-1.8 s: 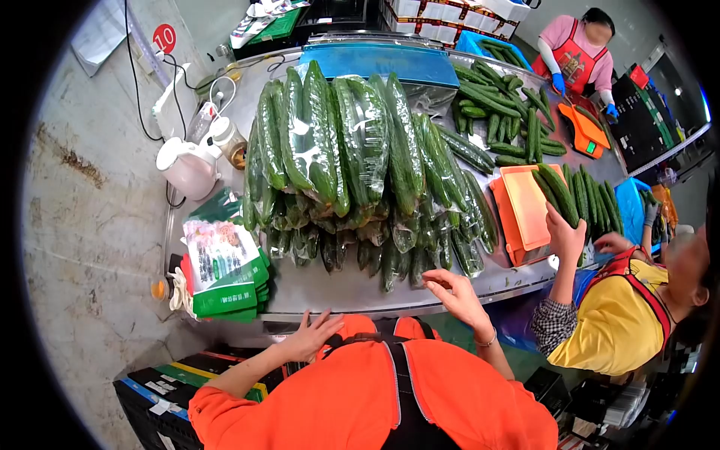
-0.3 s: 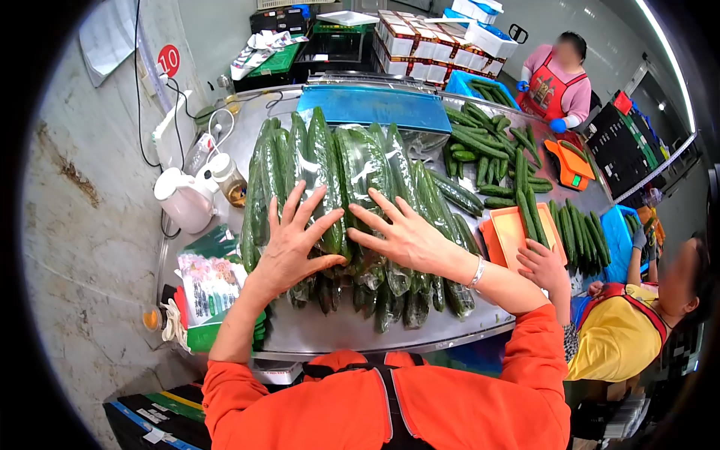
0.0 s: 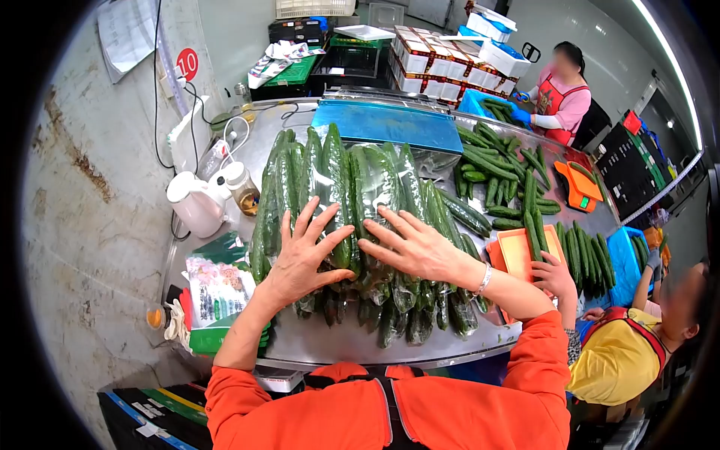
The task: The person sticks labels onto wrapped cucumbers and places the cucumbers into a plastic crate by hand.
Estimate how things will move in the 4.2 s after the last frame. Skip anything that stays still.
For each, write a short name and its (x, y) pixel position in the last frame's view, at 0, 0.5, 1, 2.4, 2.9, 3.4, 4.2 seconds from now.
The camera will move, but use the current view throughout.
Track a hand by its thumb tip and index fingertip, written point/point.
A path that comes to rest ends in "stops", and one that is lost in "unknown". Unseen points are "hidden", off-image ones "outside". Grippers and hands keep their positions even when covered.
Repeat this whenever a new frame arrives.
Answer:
plastic-wrapped cucumber pack: (377, 191) (409, 130) (436, 133) (375, 192) (388, 200) stops
left hand: (345, 273)/(350, 229) (349, 275)/(348, 226) (291, 177)/(323, 171) (415, 273)/(423, 246) outside unknown
right hand: (391, 255)/(367, 239) (455, 131)/(459, 113) (533, 111)/(520, 100) (385, 189)/(384, 171) (376, 131)/(382, 109) (333, 12)/(342, 13) (313, 22)/(324, 23)

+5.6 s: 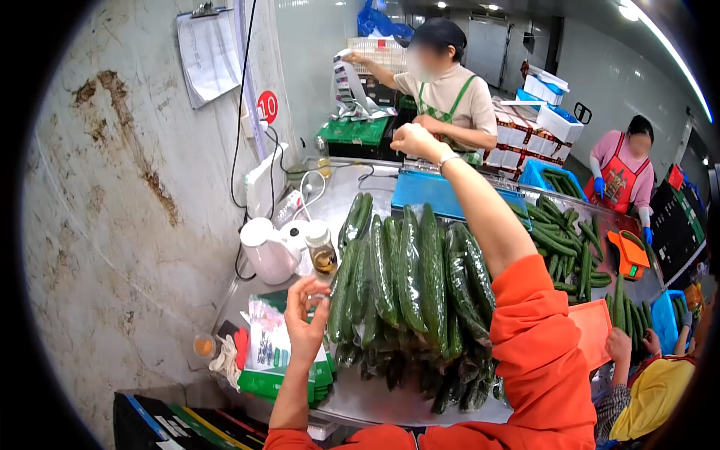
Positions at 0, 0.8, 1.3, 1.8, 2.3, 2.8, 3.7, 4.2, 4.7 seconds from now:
long strip of labels: (354, 96) (354, 96) (354, 96) (390, 65) (413, 91) (387, 92) (227, 150) (161, 230) (137, 274)
left hand: (326, 303)/(313, 279) (321, 278)/(314, 262) (338, 242)/(335, 226) (363, 185)/(336, 162) (440, 145)/(370, 110) (412, 139)/(346, 113) (78, 130)/(69, 125) unknown
right hand: (392, 149)/(395, 146) (411, 105)/(435, 92) (419, 88)/(437, 83) (406, 65)/(410, 68) (427, 79)/(424, 81) (405, 91)/(405, 73) (237, 251)/(235, 129) unknown

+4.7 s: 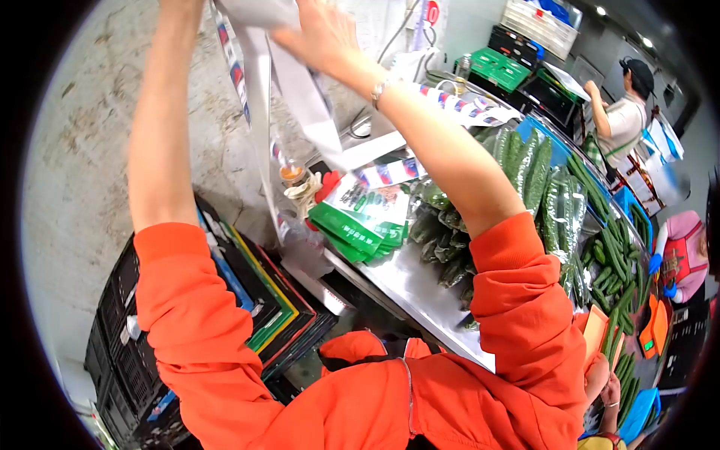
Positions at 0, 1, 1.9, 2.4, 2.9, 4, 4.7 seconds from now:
long strip of labels: (287, 67) (370, 86) (371, 42) hidden hidden (554, 237) (637, 223)
cream plastic crate: (541, 25) (541, 25) (541, 25) (541, 25) (541, 25) (564, 46) (540, 34)
translucent white liner sheet: hidden hidden hidden hidden hidden (615, 8) outside
left hand: outside (391, 32)/(378, 33) (372, 2)/outside unknown
right hand: (291, 44)/(306, 11) (389, 60)/(390, 63) outside unknown

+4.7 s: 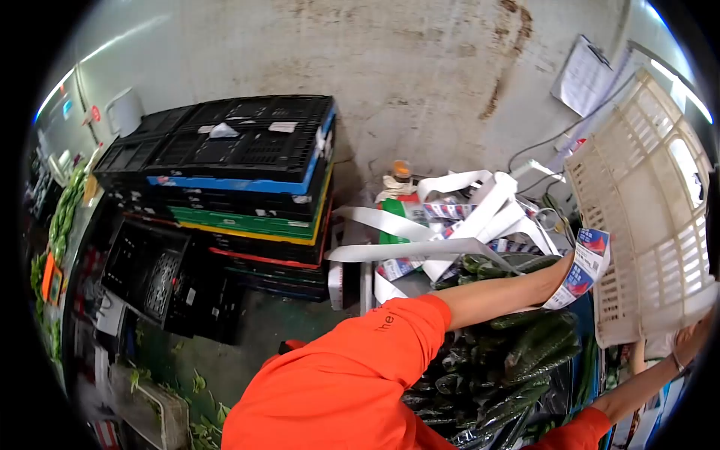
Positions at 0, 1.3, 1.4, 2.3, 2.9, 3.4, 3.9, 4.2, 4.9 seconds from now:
long strip of labels: (579, 270) (134, 307) (134, 303) (300, 323) (338, 324) (362, 317) (317, 287) (339, 337) (337, 327)
cream plastic crate: (641, 214) (221, 110) (210, 111) stops
left hand: (592, 250)/(597, 257) (122, 284)/(123, 275) (124, 281)/(125, 272) (297, 296)/(309, 284) (361, 244)/(380, 255) (314, 249)/(349, 266) (328, 225)/(345, 231) (310, 246)/(344, 268) (332, 296)/(350, 310)
right hand: (684, 299)/(685, 292) (109, 93)/(111, 86) (108, 97)/(108, 88) (302, 327)/(309, 315) (314, 395)/(315, 388) (341, 348)/(339, 346) (305, 358)/(303, 349) (323, 351)/(322, 345) (333, 360)/(332, 362)

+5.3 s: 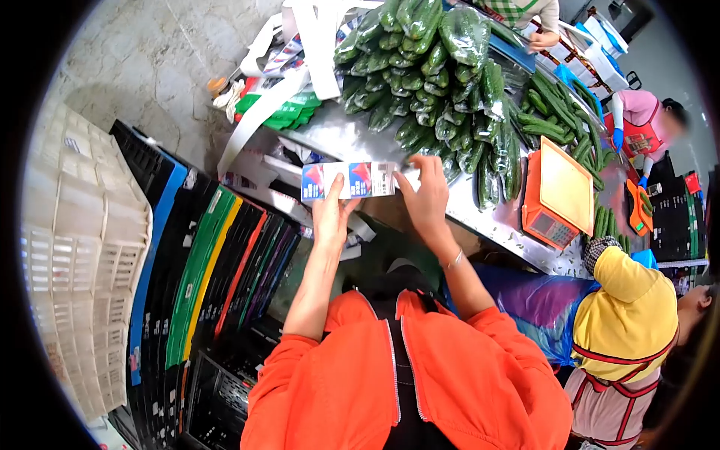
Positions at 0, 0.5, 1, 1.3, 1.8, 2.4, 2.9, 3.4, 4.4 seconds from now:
long strip of labels: (343, 180) (394, 125) (398, 101) (355, 104) (354, 161) (352, 155) (346, 158) (346, 185) (313, 229)
single printed label: (374, 179) (404, 120) (415, 98) (446, 47) outside outside outside (421, 2) (421, 2)
left hand: (341, 176)/(343, 172) (407, 124)/(393, 114) (411, 98)/(399, 91) (348, 104)/(346, 101) (355, 157)/(361, 155) (355, 153)/(360, 150) (348, 157)/(352, 152) (352, 182)/(356, 173) (320, 222)/(315, 203)
right hand: (391, 179)/(400, 173) (424, 126)/(429, 124) (436, 98)/(433, 100) (475, 47)/(470, 51) outside (425, 2)/outside (406, 2)/outside (403, 11)/(425, 6) unknown

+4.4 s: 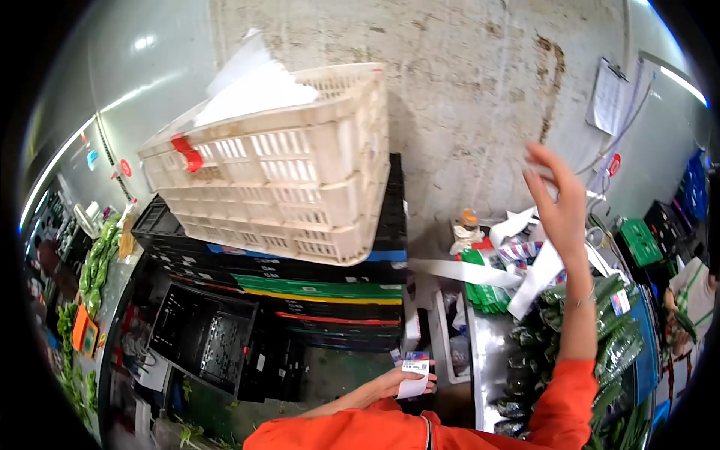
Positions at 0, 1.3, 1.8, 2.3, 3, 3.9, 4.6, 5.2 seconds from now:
plastic-wrapped cucumber pack: (602, 309) (602, 309) (602, 309) (602, 309) (602, 309) (606, 300) (560, 335) (259, 358)
long strip of labels: (414, 373) (334, 341) (337, 364) (340, 388) (531, 268) (364, 376) (377, 387) (316, 399)
translucent white liner sheet: (253, 88) (241, 40) (234, 75) (232, 95) (263, 74) (259, 80) hidden hidden
left hand: (423, 376)/(433, 364) (341, 332)/(352, 329) unknown
right hand: (529, 173)/(530, 152) (256, 61)/(274, 41) unknown

